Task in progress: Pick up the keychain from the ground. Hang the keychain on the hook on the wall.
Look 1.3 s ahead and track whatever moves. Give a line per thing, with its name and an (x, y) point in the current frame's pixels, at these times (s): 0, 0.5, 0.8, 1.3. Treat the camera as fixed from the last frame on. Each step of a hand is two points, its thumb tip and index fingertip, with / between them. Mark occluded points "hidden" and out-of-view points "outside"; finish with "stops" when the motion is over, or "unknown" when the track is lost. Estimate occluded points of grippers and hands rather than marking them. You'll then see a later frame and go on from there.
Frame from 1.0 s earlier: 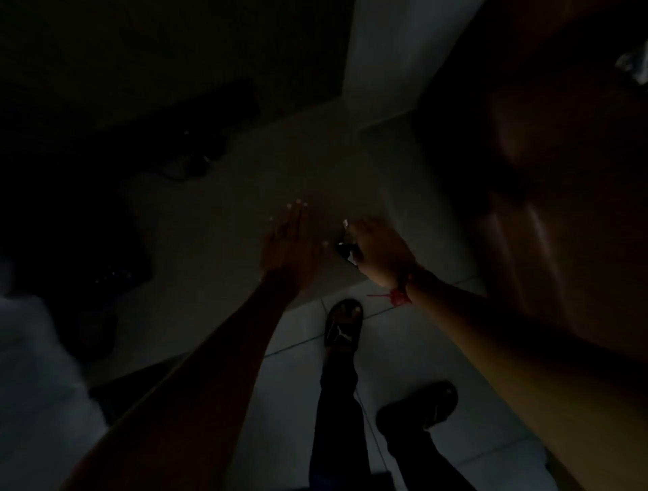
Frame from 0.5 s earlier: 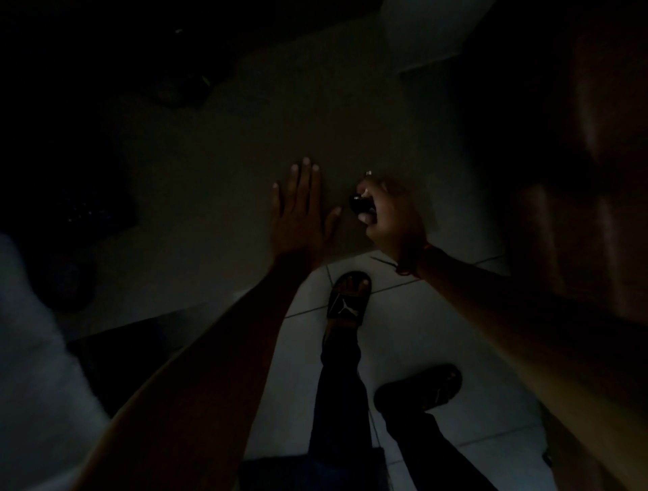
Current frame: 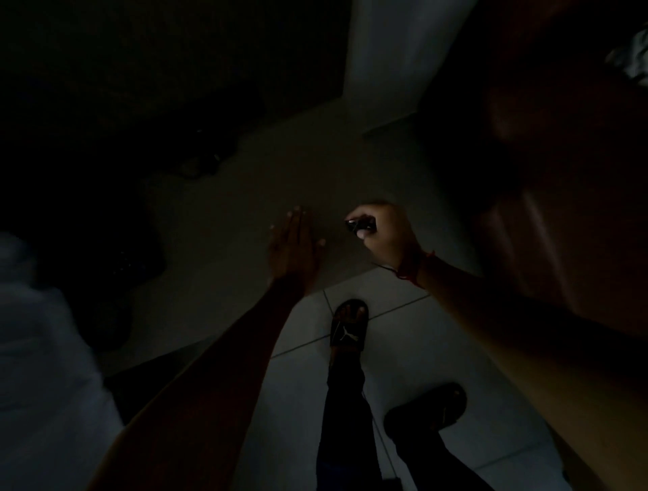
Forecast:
black and silver keychain: (360, 225) outside hidden hidden
left hand: (319, 240)/(302, 214) outside unknown
right hand: (363, 233)/(349, 221) outside unknown

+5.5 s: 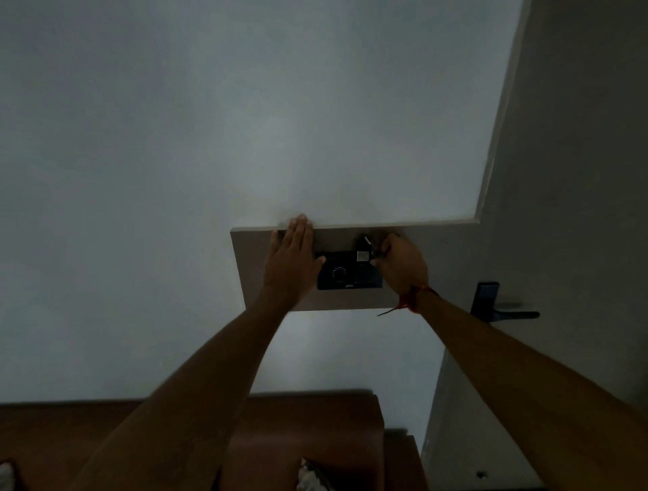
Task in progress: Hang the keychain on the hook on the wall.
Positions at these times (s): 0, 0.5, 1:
right hand: (376, 261)/(384, 255) (391, 258)/(388, 254) (378, 246)/(369, 234)

